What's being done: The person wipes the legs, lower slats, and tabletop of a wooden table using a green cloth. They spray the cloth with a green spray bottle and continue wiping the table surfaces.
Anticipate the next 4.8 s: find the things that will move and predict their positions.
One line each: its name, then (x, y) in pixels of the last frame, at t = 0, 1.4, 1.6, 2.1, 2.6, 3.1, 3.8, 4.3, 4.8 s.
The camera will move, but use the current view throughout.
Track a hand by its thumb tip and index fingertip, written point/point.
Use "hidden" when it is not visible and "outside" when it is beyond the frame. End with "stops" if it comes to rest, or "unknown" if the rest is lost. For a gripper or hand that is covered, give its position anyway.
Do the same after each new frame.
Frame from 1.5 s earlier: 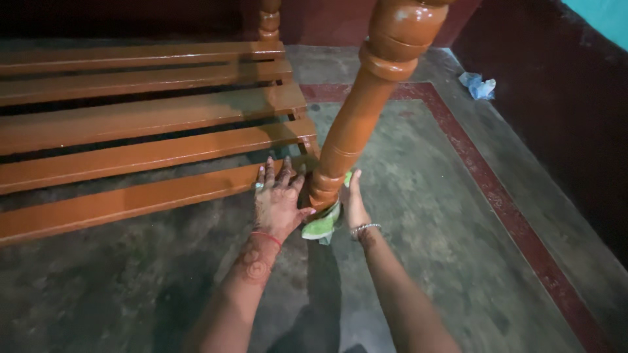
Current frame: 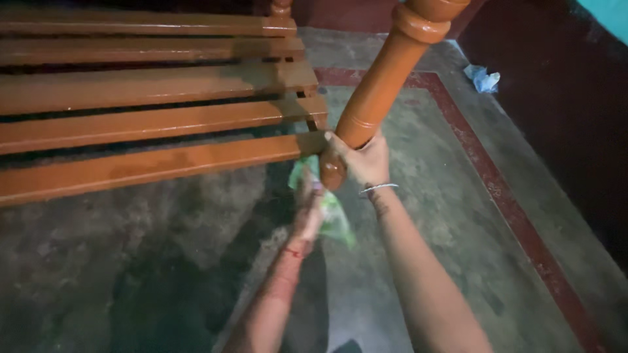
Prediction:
green and white cloth: (327, 204) (313, 203) (324, 212) (310, 209) (341, 211) (341, 210) (321, 203) (306, 202) (325, 184)
left hand: (315, 184)/(295, 171) (332, 206)/(296, 191) (330, 207)/(304, 181) (316, 206)/(299, 194) (347, 210)/(331, 193) (313, 208)/(307, 186) (308, 209)/(305, 173) (306, 204)/(305, 175) (306, 201)/(295, 184)
right hand: (331, 136)/(348, 123) (318, 147)/(341, 129) (319, 145)/(343, 127) (318, 149)/(341, 128) (319, 141)/(344, 116) (345, 204)/(352, 189) (320, 202)/(323, 190) (297, 218)/(306, 206) (304, 194)/(338, 172)

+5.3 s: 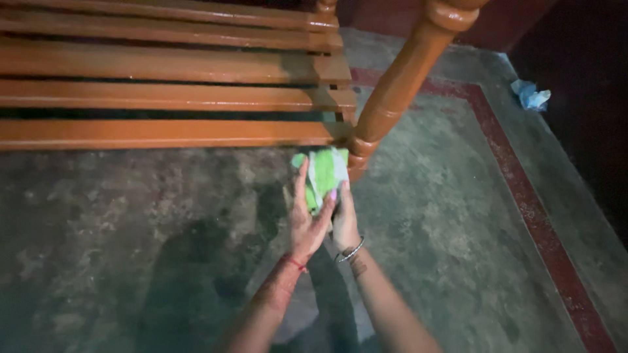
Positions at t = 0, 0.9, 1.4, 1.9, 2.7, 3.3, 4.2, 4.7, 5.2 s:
green and white cloth: (323, 176) (318, 121) (307, 126) (251, 130) (199, 133) (111, 127) outside outside outside
left hand: (332, 195)/(309, 163) (330, 144)/(336, 132) (315, 142)/(324, 119) (256, 148)/(264, 121) (202, 153)/(212, 128) (112, 147)/(125, 120) (2, 135)/outside outside outside
right hand: (346, 184)/(330, 170) (336, 149)/(347, 134) (330, 152)/(347, 120) (276, 163)/(296, 123) (221, 161)/(245, 127) (134, 155)/(160, 115) (23, 146)/(47, 103) (3, 124)/(31, 92) outside/(22, 91)

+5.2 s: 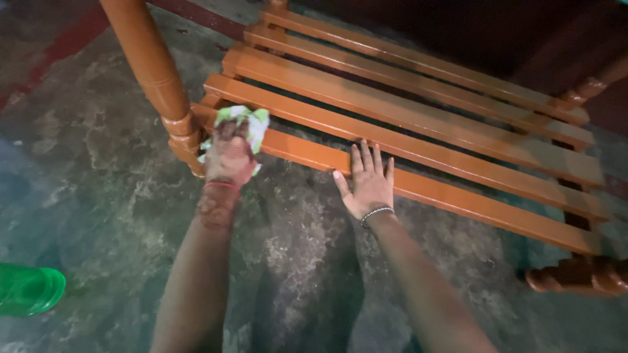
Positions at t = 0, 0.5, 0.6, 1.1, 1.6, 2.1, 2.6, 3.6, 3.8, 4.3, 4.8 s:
green and white cloth: (240, 129) (238, 129) (251, 135) (347, 123) (367, 132) (299, 109) (252, 96) (278, 107) (292, 109) (377, 133) (451, 154)
left hand: (252, 153)/(245, 117) (254, 152)/(235, 120) (272, 157)/(251, 127) (355, 146)/(374, 127) (390, 149)/(402, 135) (317, 117)/(324, 102) (271, 108)/(272, 92) (291, 121)/(293, 104) (307, 122)/(313, 106) (389, 148)/(393, 121) (420, 155)/(423, 130)
right hand: (335, 173)/(357, 144) (336, 175)/(356, 142) (336, 176)/(355, 143) (384, 168)/(402, 139) (396, 169)/(415, 143) (396, 170)/(416, 143) (394, 171)/(413, 144) (396, 169)/(414, 146) (398, 169)/(415, 146) (423, 172)/(430, 153) (456, 155)/(476, 127)

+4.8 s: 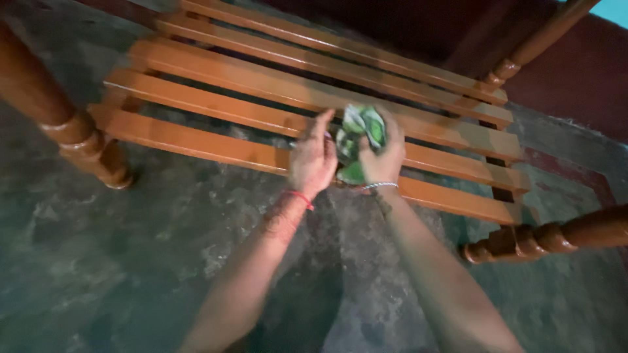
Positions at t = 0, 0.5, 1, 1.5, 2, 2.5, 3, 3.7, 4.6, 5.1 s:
green and white cloth: (359, 137) (348, 127) (350, 136) (393, 148) (443, 161) (471, 163) (494, 167) (347, 99) (472, 127) (502, 138)
left hand: (327, 140)/(328, 113) (329, 141)/(314, 119) (342, 151)/(316, 119) (346, 154)/(321, 120) (345, 152)/(320, 121) (342, 155)/(318, 120) (328, 137)/(309, 102) (322, 125)/(318, 106) (333, 130)/(317, 98) (331, 130)/(311, 99)
right hand: (363, 138)/(381, 108) (350, 155)/(337, 122) (353, 165)/(344, 132) (394, 167)/(388, 142) (440, 174)/(437, 153) (471, 178)/(479, 171) (484, 187)/(501, 161) (326, 109)/(324, 92) (467, 137)/(470, 128) (482, 155)/(502, 144)

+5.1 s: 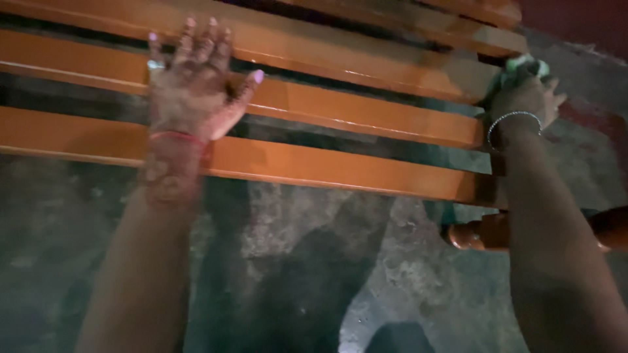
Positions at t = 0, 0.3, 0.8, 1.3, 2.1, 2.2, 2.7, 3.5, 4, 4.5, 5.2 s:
green and white cloth: (522, 71) (498, 64) outside outside (189, 25) (182, 26) (199, 13) (180, 25) (59, 4) outside outside
left hand: (258, 76)/(224, 28) (262, 72)/(230, 25) (272, 86)/(241, 38) (270, 85)/(238, 38) (246, 51)/outside (252, 51)/outside (307, 17)/(276, 2) (249, 49)/(235, 27) (107, 23)/outside (237, 23)/outside outside
right hand: (493, 98)/(521, 81) (475, 100)/(506, 69) (289, 12)/outside (345, 26)/outside (294, 31)/(306, 17) (281, 38)/(291, 16) (289, 92)/(291, 41) (301, 64)/(324, 28) (301, 61)/(325, 26) (301, 60)/(325, 22) (301, 56)/(327, 20)

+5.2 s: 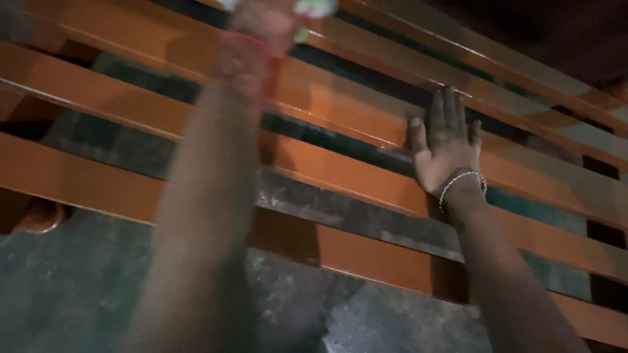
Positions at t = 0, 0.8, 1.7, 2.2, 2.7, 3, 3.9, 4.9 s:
green and white cloth: (309, 8) hidden (442, 69) (442, 69) (423, 58) (432, 64) (598, 127) outside
left hand: (314, 41)/(317, 20) (281, 25)/(281, 4) (407, 108)/(406, 50) (393, 93)/(363, 44) (382, 96)/(367, 44) (388, 90)/(365, 42) (372, 83)/(350, 40) (360, 92)/(326, 63)
right hand: (416, 120)/(440, 88) (416, 117)/(441, 87) (423, 122)/(440, 76) (415, 120)/(441, 75) (383, 80)/(394, 50) (420, 95)/(412, 56) (554, 160)/(573, 130) (582, 222)/outside

